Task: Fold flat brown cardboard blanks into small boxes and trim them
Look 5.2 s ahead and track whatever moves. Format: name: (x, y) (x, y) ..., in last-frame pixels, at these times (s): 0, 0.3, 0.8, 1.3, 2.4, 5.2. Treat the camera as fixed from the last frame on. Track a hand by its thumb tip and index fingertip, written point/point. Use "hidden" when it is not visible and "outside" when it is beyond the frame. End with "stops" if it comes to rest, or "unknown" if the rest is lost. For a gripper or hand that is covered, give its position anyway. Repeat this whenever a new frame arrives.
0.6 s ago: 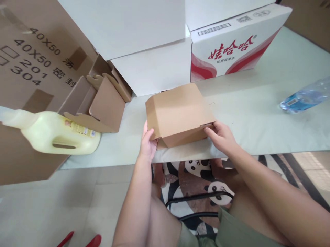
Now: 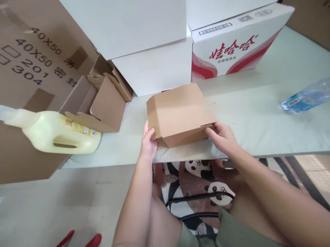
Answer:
partly folded brown cardboard box: (180, 115) (180, 115) (180, 116) (181, 115) (181, 115) (195, 157)
right hand: (206, 129)/(204, 130) (206, 129)/(205, 130) (206, 129)/(207, 132) (206, 129)/(204, 129) (206, 130)/(206, 132) (208, 127)/(205, 122)

